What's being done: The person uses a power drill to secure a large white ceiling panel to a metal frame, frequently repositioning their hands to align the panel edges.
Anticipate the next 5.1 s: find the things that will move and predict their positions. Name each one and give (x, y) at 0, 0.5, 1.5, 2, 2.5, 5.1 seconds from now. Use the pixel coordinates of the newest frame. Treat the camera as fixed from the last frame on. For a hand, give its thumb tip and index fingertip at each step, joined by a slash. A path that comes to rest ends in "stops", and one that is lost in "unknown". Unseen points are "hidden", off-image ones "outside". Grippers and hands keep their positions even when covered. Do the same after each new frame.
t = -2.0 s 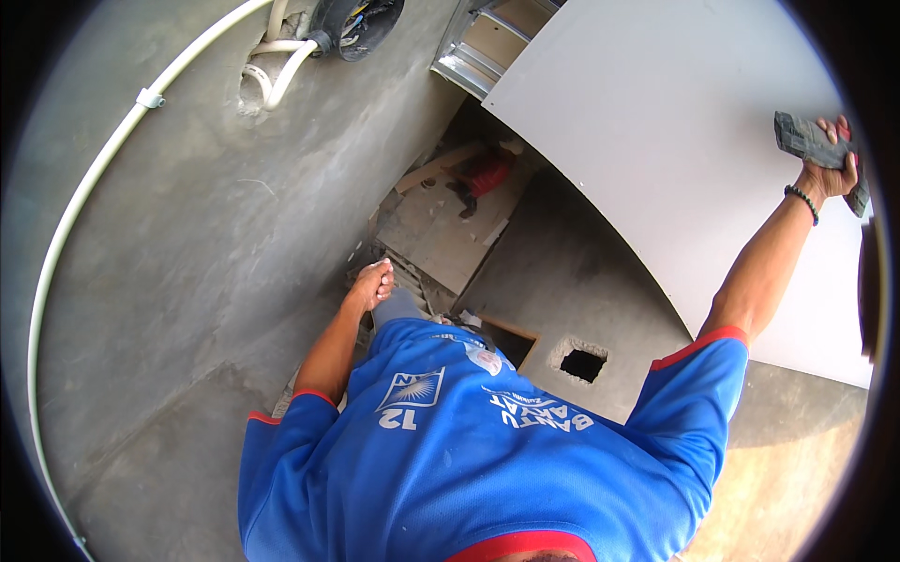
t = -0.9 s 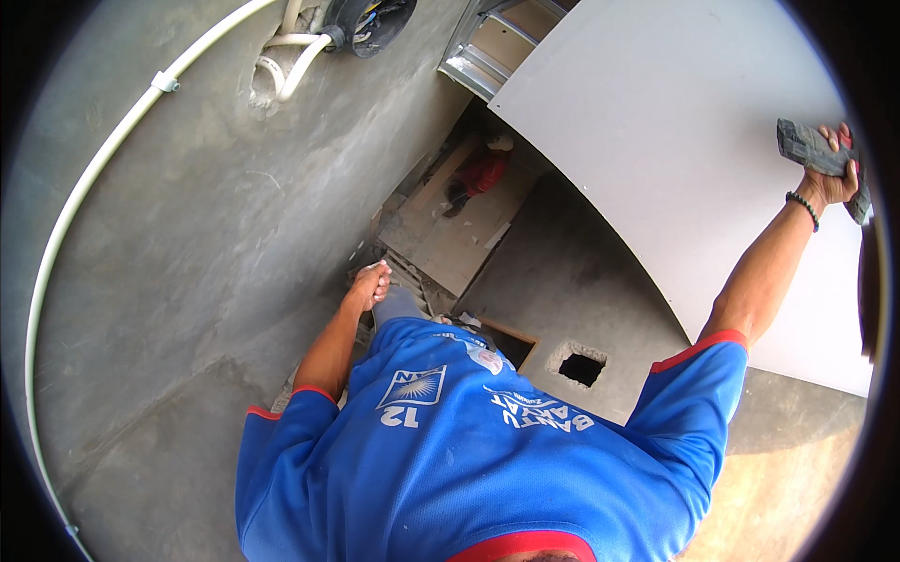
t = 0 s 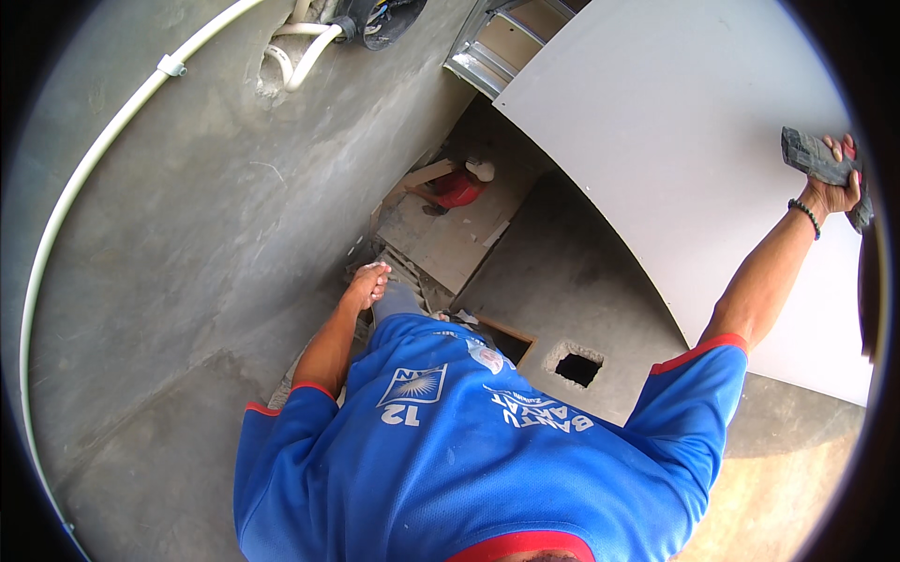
left hand: (384, 261)/(388, 270) (382, 263)/(386, 271) (381, 262)/(385, 271) (382, 263)/(385, 271) (382, 265)/(385, 272) (412, 271)/(412, 276)

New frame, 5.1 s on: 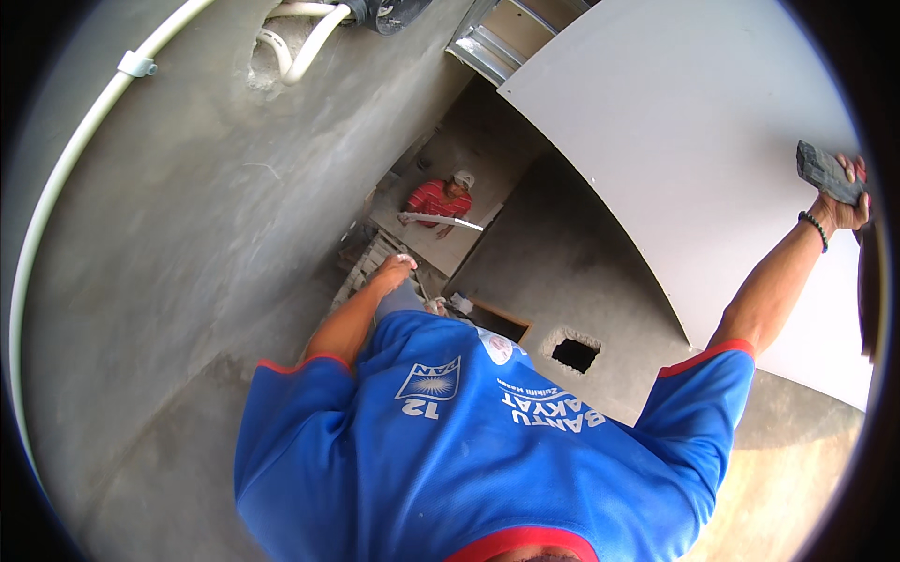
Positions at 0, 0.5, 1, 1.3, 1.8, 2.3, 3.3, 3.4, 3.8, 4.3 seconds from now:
narrow white drywall strip: (439, 221) (443, 248) (442, 236) (470, 213) (618, 134) (711, 13) (713, 18) (719, 21) (738, 49) (730, 45)
left hand: (412, 263)/(412, 268) (429, 268)/(432, 243) (443, 245)/(448, 236) (478, 224)/(477, 218) (767, 102)/(755, 71) unknown

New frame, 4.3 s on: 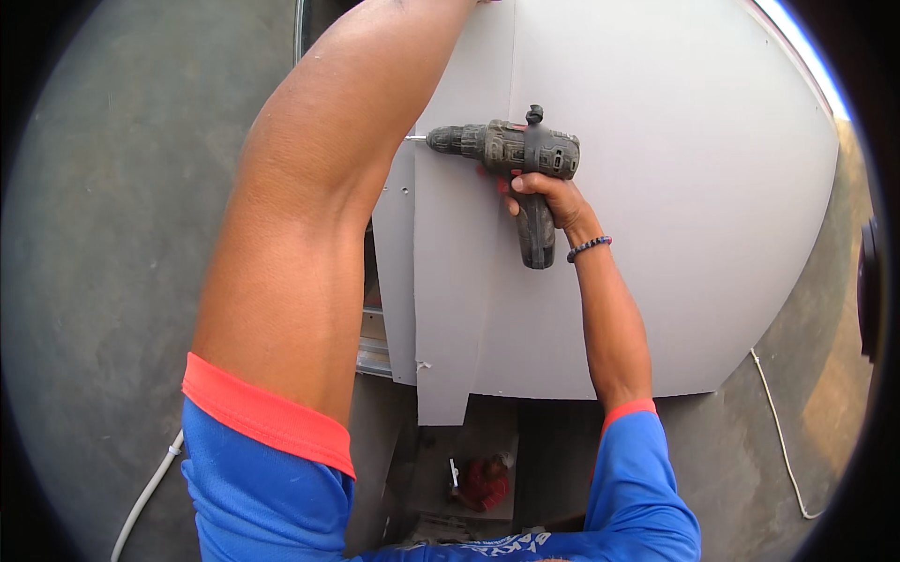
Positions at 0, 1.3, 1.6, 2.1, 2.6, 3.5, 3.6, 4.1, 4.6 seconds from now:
cordless power drill: (523, 159) (509, 174) (512, 168) (530, 161) (523, 125) (460, 70) (467, 71) (477, 66) (424, 65)
narrow white drywall strip: (456, 218) (480, 266) (486, 262) (472, 241) (438, 233) (397, 228) (400, 230) (398, 215) (387, 214)
left hand: outside (429, 424)/(428, 433) (429, 422)/(429, 431) (397, 418)/(401, 423) (364, 389)/(365, 398) (360, 366)/(362, 374) (362, 367)/(364, 374) (365, 368)/(369, 376) (366, 368)/(371, 376)
right hand: (519, 183)/(500, 149) (515, 189)/(497, 169) (516, 190)/(502, 163) (533, 183)/(518, 163) (515, 144)/(506, 122) (444, 78)/(445, 65) (449, 78)/(451, 61) (462, 76)/(462, 68) (415, 79)/(420, 71)

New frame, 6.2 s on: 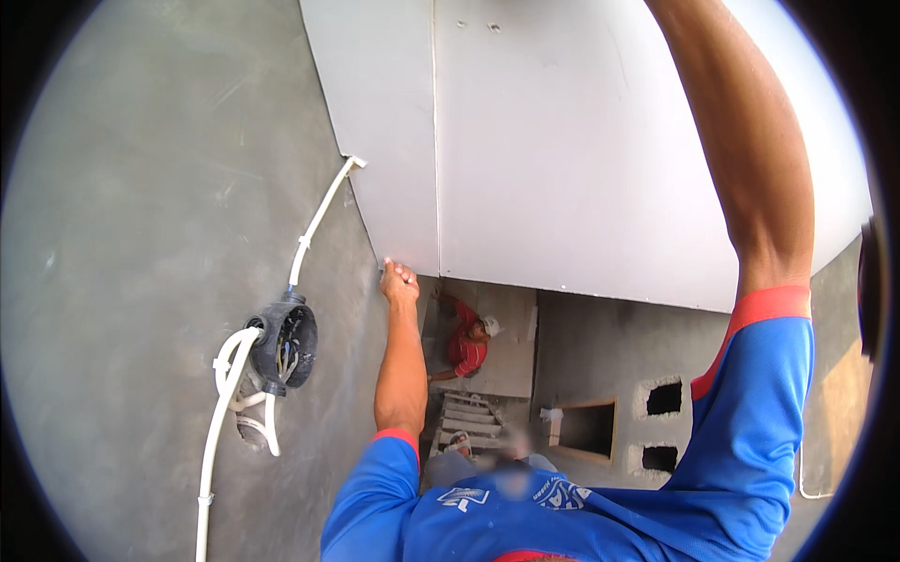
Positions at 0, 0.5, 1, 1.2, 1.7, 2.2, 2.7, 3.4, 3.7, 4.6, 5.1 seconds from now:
narrow white drywall strip: (387, 98) (413, 107) (413, 96) (382, 87) (368, 26) (373, 4) outside outside outside (401, 68) (395, 90)
left hand: (383, 258)/(392, 265) (390, 256)/(395, 265) (391, 257)/(396, 268) (395, 254)/(392, 260) (449, 84)/(394, 39) (446, 79)/(394, 34) (450, 79)/(397, 33) (432, 83)/(376, 40) (432, 85)/(379, 41) (414, 258)/(415, 263) (415, 262)/(419, 268)

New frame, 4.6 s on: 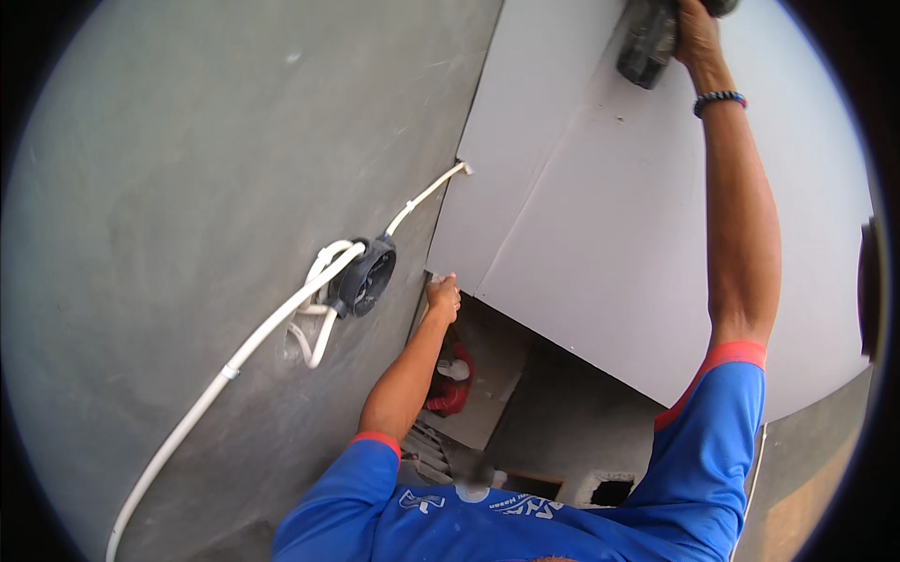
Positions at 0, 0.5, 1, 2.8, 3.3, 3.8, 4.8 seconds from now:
cordless power drill: (658, 31) (649, 4) (648, 24) hidden (607, 64) (616, 56) outside
narrow white drywall strip: (517, 112) (502, 127) (512, 126) (487, 117) (516, 106) (512, 103) (518, 27)
left hand: (447, 273)/(446, 277) (442, 278)/(445, 284) (447, 278)/(452, 287) (485, 236)/(477, 240) (517, 183)/(506, 180) (529, 163)/(518, 156) (568, 57)/outside

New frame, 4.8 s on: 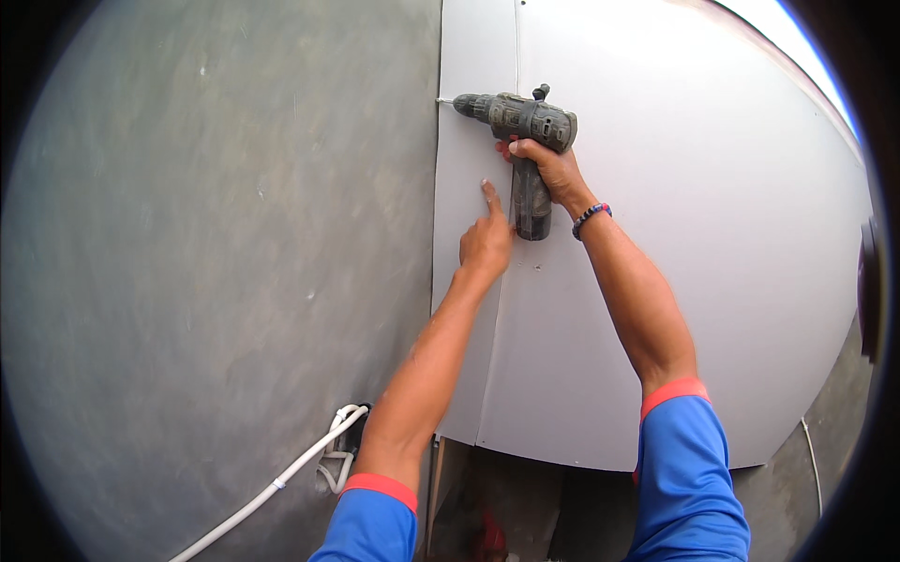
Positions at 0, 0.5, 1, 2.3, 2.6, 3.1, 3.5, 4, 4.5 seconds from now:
cordless power drill: (526, 132) (528, 130) (541, 130) (528, 316) (512, 311) (510, 188) (468, 154) (464, 154) (471, 152)
narrow white drywall strip: (465, 218) (462, 216) (459, 212) (413, 256) (412, 261) (407, 222) (407, 206) (415, 199) (429, 185)
left hand: (508, 229)/(482, 185) (504, 230)/(478, 184) (494, 232)/(466, 191) (430, 214)/(397, 189) (431, 214)/(400, 185) (434, 215)/(402, 187) (430, 217)/(403, 181) (442, 217)/(418, 177) (449, 212)/(431, 167)
right hand: (516, 146)/(509, 135) (519, 147)/(513, 137) (526, 140)/(518, 133) (516, 329)/(524, 296) (503, 328)/(507, 301) (505, 194)/(489, 176) (462, 165)/(455, 162) (460, 173)/(452, 159) (462, 170)/(460, 153)

